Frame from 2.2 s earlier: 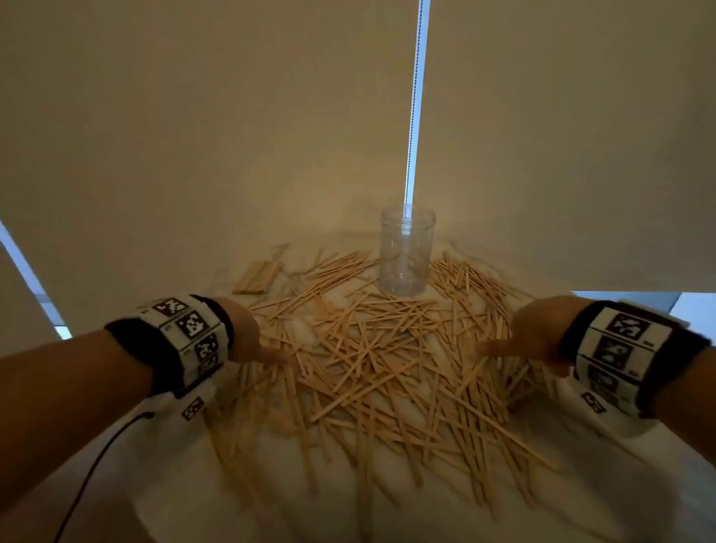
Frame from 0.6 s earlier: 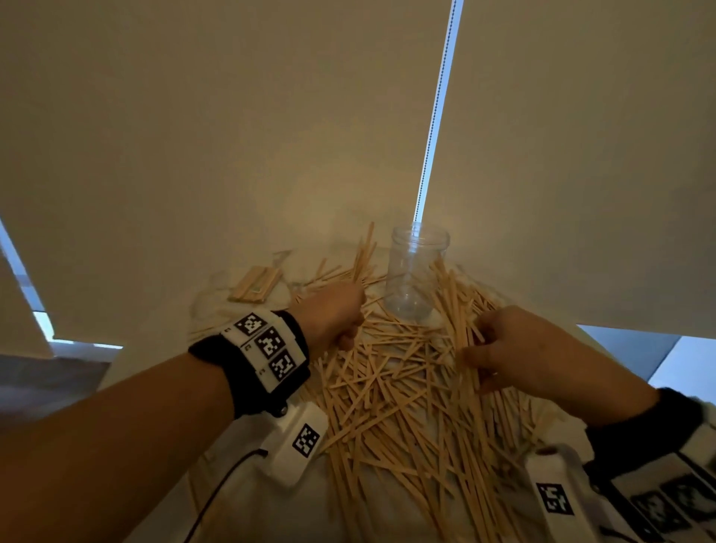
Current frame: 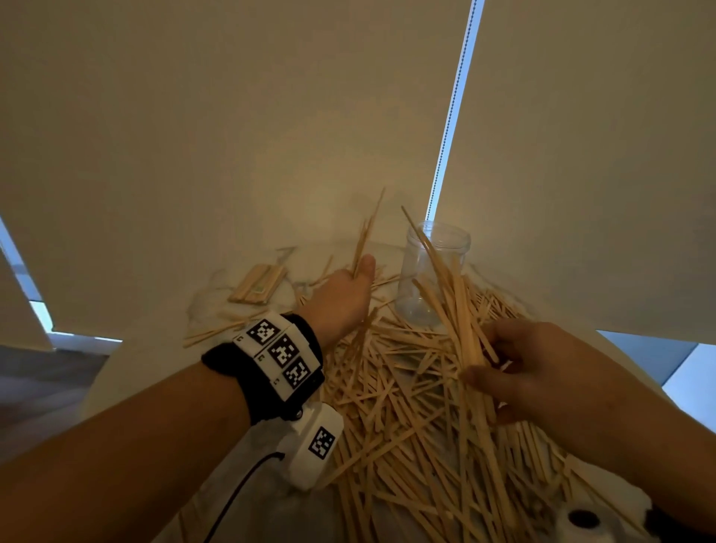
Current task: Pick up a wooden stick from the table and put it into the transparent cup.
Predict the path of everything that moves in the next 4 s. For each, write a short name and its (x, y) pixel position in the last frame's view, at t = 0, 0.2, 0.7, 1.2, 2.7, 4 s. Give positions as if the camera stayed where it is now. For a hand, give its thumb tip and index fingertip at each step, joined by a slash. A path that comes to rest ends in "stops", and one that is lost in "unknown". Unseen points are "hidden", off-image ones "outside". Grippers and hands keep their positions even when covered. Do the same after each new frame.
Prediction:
bundle of wooden sticks: (468, 341) (434, 302) (351, 251) (348, 246) (366, 260) (406, 239)
left hand: (373, 240)/(367, 279) (390, 235)/(392, 270) (375, 252)/(351, 243) (370, 232)/(325, 201) (392, 242)/(392, 253) (437, 238)/(408, 262)
right hand: (461, 364)/(452, 359) (425, 319)/(420, 310) (364, 310)/(363, 306) (358, 306)/(360, 309) (374, 295)/(365, 288) (479, 172)/(478, 166)

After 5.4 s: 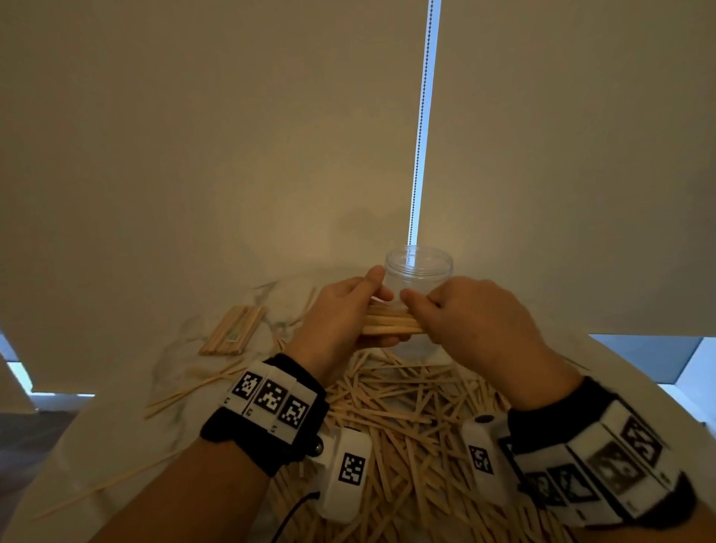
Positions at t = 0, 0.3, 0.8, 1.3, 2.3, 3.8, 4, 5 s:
bundle of wooden sticks: (394, 322) (473, 251) (424, 260) (413, 317) stops
bundle of wooden sticks: hidden hidden hidden hidden hidden (516, 489) (521, 476) (396, 300)
left hand: (381, 268)/(391, 298) (378, 276)/(371, 284) (443, 277)/(393, 251) (407, 295)/(373, 273) (317, 513)/(261, 533) (331, 442)/(312, 449) (308, 430)/(323, 447) (362, 244)/(381, 265)
right hand: (403, 283)/(430, 327) (477, 226)/(498, 266) (416, 246)/(437, 236) (431, 231)/(438, 249) (487, 463)/(533, 486) (523, 507)/(537, 538) (524, 482)/(532, 511) (380, 310)/(379, 336)

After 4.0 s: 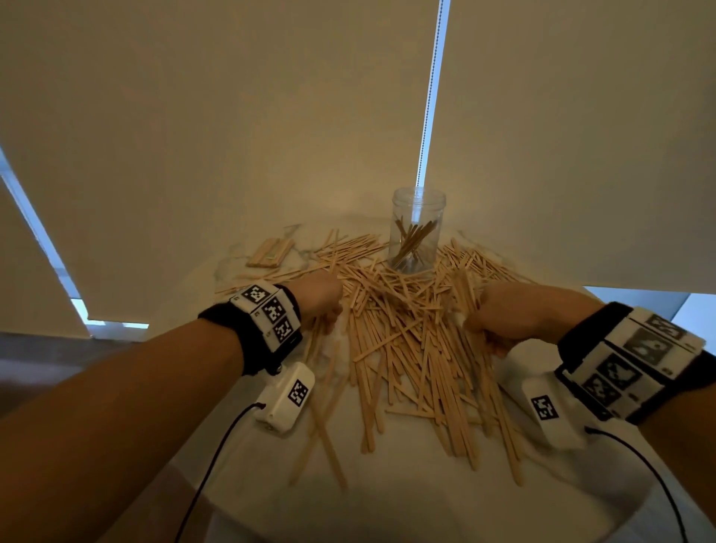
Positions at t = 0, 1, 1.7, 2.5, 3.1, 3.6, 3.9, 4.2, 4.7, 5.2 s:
bundle of wooden sticks: (472, 319) (396, 204) (358, 213) (356, 180) (426, 225) (405, 219) (403, 196) (399, 207) (402, 206) (441, 173)
left hand: (333, 297)/(343, 306) (375, 168)/(388, 190) (357, 184)/(369, 197) (363, 163)/(372, 188) (443, 238)/(419, 256) (432, 243)/(427, 233) (376, 139)/(381, 175) (399, 168)/(406, 193) (391, 179)/(392, 205) (414, 176)/(385, 182)
right hand: (473, 322)/(477, 340) (385, 208)/(384, 225) (378, 246)/(382, 261) (376, 263)/(380, 272) (444, 144)/(429, 177) (408, 198)/(425, 226) (438, 172)/(449, 213) (419, 183)/(422, 218) (408, 178)/(421, 208) (442, 155)/(460, 165)

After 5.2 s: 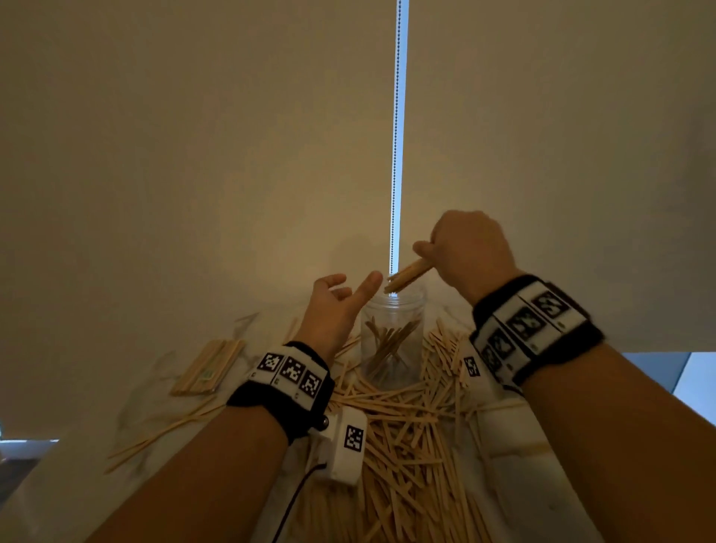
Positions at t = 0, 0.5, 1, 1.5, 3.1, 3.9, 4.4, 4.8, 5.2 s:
bundle of wooden sticks: (416, 270) (387, 310) (404, 327) (385, 347) (385, 347) (385, 347) hidden hidden hidden
bundle of wooden sticks: hidden hidden hidden hidden (441, 489) (423, 387) (374, 333) (371, 334) (355, 312)
left hand: (382, 274)/(347, 275) (416, 326)/(373, 272) (402, 327)/(366, 275) (383, 355)/(351, 322) (329, 485)/(314, 458) (291, 357)/(304, 359) (317, 293)/(338, 297) (328, 300)/(341, 294) (375, 290)/(322, 281)
right hand: (415, 243)/(439, 254) (381, 283)/(388, 280) (390, 290)/(399, 287) (398, 278)/(406, 288) (437, 493)/(445, 504) (415, 394)/(439, 414) (361, 351)/(373, 360) (352, 338)/(360, 351) (369, 319)/(367, 316)

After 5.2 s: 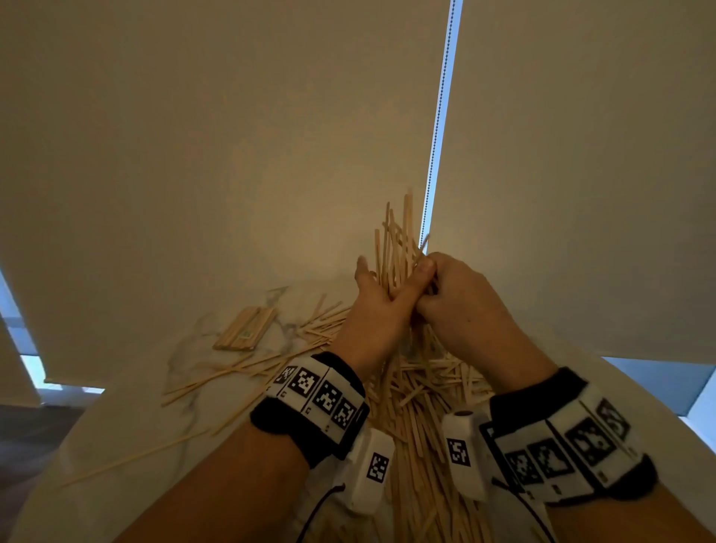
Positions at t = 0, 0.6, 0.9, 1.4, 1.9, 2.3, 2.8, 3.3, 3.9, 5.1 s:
bundle of wooden sticks: (401, 280) (372, 294) (362, 289) (401, 278) (428, 293) (415, 291) (348, 270) (380, 263) (403, 309) (405, 291)
left hand: (426, 258)/(367, 252) (384, 279)/(393, 285) (367, 264)/(376, 272) (419, 266)/(430, 271) (460, 290)/(435, 326) (441, 280)/(442, 309) (339, 233)/(349, 246) (394, 247)/(401, 257) (405, 249)/(413, 299) (387, 254)/(389, 299)
right hand: (413, 288)/(412, 285) (377, 308)/(368, 288) (413, 283)/(398, 282) (433, 246)/(436, 233) (433, 217)/(470, 170) (419, 233)/(411, 218) (360, 337)/(375, 327) (388, 304)/(386, 305) (406, 334)/(425, 335) (412, 255)/(424, 286)

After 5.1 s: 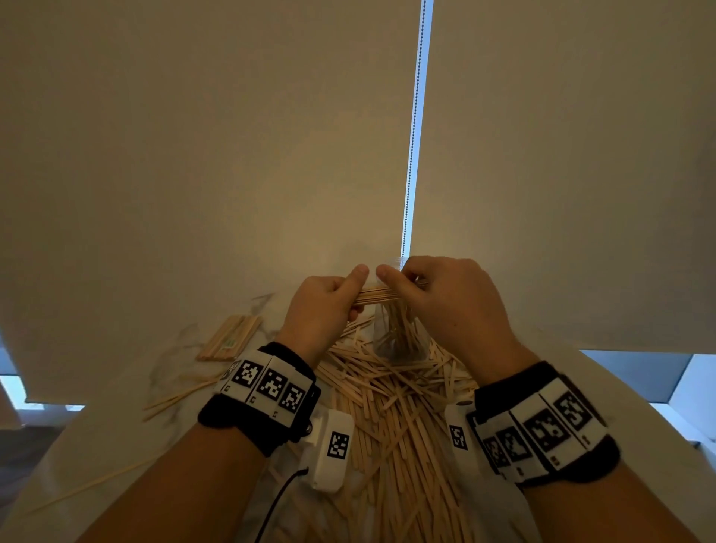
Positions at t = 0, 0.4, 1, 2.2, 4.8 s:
bundle of wooden sticks: (380, 296) (430, 269) (422, 281) (404, 302) (402, 318)
left hand: (362, 259)/(366, 304) (362, 266)/(364, 284) (431, 311)/(382, 253) (424, 317)/(388, 259) unknown
right hand: (384, 261)/(399, 289) (453, 231)/(462, 276) (423, 234)/(427, 234) (379, 254)/(400, 279) unknown

